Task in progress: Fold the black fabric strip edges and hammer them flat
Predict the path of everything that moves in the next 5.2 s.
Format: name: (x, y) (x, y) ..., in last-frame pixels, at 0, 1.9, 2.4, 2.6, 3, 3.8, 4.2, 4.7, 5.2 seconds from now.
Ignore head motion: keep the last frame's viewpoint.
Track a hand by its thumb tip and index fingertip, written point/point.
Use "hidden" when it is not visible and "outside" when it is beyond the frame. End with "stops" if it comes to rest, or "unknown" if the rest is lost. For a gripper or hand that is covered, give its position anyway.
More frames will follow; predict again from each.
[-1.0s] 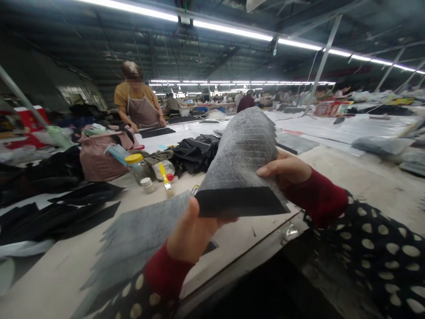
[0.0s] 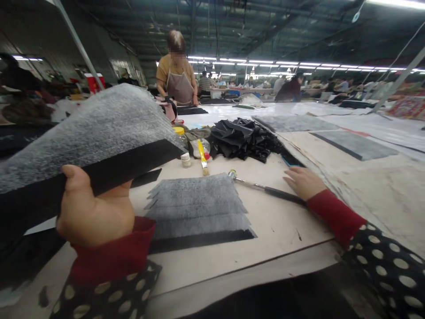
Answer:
large stack of gray-backed fabric strips: (96, 142) (56, 162) (21, 182) (26, 178) (22, 219) stops
small stack of gray-backed fabric strips: (198, 211) (198, 211) (221, 191) (220, 187) (225, 192) (231, 190) (233, 187) (224, 183) (218, 183)
wide black and gray fabric strip: hidden hidden hidden hidden hidden hidden (205, 198) (211, 203) (217, 208)
black-handled hammer: (266, 189) (288, 181) stops
blue brush: (288, 162) (293, 173) stops
left hand: (85, 164)/(80, 145) (7, 182)/outside (21, 176)/outside (35, 173)/(29, 165) (104, 225)/(129, 227) outside/(233, 293) (202, 208)/(202, 207) (201, 203)/(200, 205) (189, 196)/(190, 197)
right hand: (284, 179)/(281, 175) (184, 190)/(180, 182) (221, 201)/(211, 195) (217, 198)/(211, 198) (208, 221)/(209, 218) (207, 207)/(206, 211) (209, 202)/(208, 204) unknown

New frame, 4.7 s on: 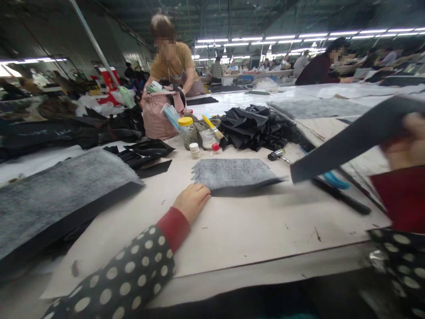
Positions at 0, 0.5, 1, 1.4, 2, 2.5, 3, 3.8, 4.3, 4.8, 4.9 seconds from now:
large stack of gray-backed fabric strips: (63, 200) (63, 200) (63, 200) (63, 200) (63, 200) (57, 204) (88, 202) (89, 199) (88, 194) (92, 198) (92, 198)
wide black and gray fabric strip: (218, 196) (225, 202) (233, 210) (238, 213) (243, 215) (244, 220) (234, 212) stops
narrow black fabric strip: hidden hidden hidden hidden hidden hidden hidden (68, 238) (88, 223) (128, 192) (137, 186)
small white bottle: (195, 150) (195, 150) (195, 150) (194, 150) (183, 149) stops
left hand: (210, 195)/(210, 196) (198, 187)/(200, 188) (179, 163)/(177, 151) (199, 153)/(194, 143) (180, 167)/(181, 156) (124, 192)/(129, 189) (149, 205)/(151, 204) (142, 203)/(146, 205) unknown

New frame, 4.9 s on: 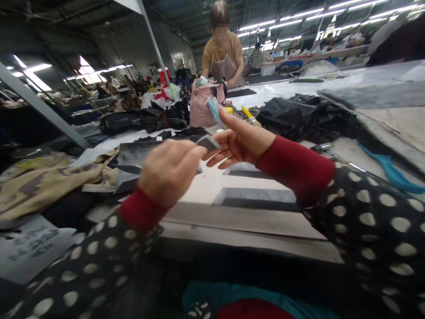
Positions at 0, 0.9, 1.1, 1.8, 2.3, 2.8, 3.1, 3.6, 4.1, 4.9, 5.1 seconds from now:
wide black and gray fabric strip: (258, 198) (258, 198) (258, 198) (258, 198) (258, 198) (258, 198) (258, 198) (258, 198) (258, 198) (258, 198) (271, 187)
narrow black fabric strip: (207, 144) (275, 196) (273, 195) (269, 200) (263, 200) (263, 200) (262, 199) (265, 200) (267, 198) (290, 202) (243, 195)
left hand: (195, 161)/(204, 153) (222, 194)/(226, 182) (221, 194)/(225, 181) (221, 197)/(224, 183) (222, 197)/(225, 186) (222, 197)/(224, 186) (222, 197)/(225, 187) (218, 194)/(228, 198) (263, 216)/(264, 198) (286, 205)/(298, 197) (313, 204)/(315, 206)
right hand: (209, 123)/(201, 152) (318, 196)/(311, 188) (316, 196)/(310, 183) (310, 200)/(307, 186) (310, 198)/(305, 185) (310, 201)/(305, 187) (309, 201)/(303, 186) (322, 203)/(315, 187) (263, 221)/(260, 201) (335, 206)/(333, 196) (319, 207)/(321, 198)

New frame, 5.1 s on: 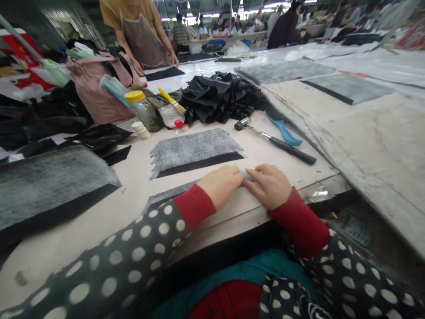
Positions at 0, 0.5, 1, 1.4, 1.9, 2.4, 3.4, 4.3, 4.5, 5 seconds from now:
wide black and gray fabric strip: (179, 191) (190, 185) (190, 186) (191, 185) (190, 185) (184, 187) (183, 186) (175, 187) (175, 188) (210, 180)
narrow black fabric strip: (174, 198) (179, 196) (176, 197) (182, 194) (180, 194) (236, 179) (232, 184) (220, 188) (220, 188) (210, 191)
left hand: (237, 183)/(241, 183) (238, 177)/(241, 171) (239, 177)/(240, 178) (239, 184)/(240, 182) (239, 180)/(236, 176) (237, 180)/(232, 166) (230, 175)/(232, 175) (217, 179)/(222, 175) (218, 180)/(221, 180) (203, 182)/(210, 177)
right hand: (244, 181)/(246, 172) (248, 179)/(243, 173) (249, 179)/(241, 176) (252, 185)/(244, 182) (255, 187)/(248, 185) (238, 168)/(238, 172) (245, 172)/(237, 174) (236, 177)/(224, 173) (232, 179)/(226, 179) (223, 185)/(226, 181)

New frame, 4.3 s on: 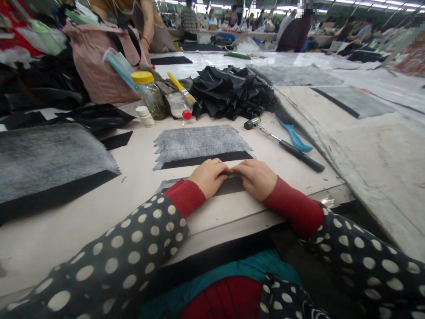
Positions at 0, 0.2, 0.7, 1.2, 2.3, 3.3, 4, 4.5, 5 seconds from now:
wide black and gray fabric strip: (181, 181) (180, 182) (218, 177) (214, 181) (195, 184) (186, 185) (215, 195) (246, 226) (248, 220)
narrow black fabric strip: (227, 186) (228, 187) (217, 188) (213, 191) (193, 195) (185, 196) (212, 205) (238, 230) (240, 225)
left hand: (225, 177)/(230, 174) (226, 177)/(228, 179) (211, 179)/(218, 174) (210, 182)/(216, 182) (184, 184)/(193, 183) (175, 191)/(181, 188) (174, 193)/(179, 170) (209, 174)/(210, 158) (201, 174)/(204, 170)
right hand: (245, 177)/(232, 171) (241, 178)/(233, 178) (231, 184)/(233, 180) (219, 186)/(220, 185) (199, 190)/(203, 190) (188, 193)/(193, 192) (248, 220)/(235, 201) (215, 181)/(204, 157) (214, 173)/(205, 168)

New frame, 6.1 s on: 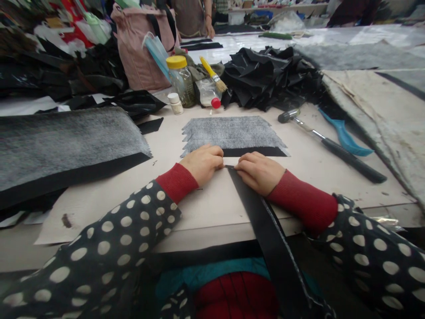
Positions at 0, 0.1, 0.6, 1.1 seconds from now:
left hand: (220, 164)/(223, 170) (221, 161)/(229, 164) (233, 172)/(244, 161) (234, 171)/(244, 170)
right hand: (240, 172)/(236, 172) (236, 173)/(236, 172) (256, 160)/(250, 158) (256, 168)/(247, 168)

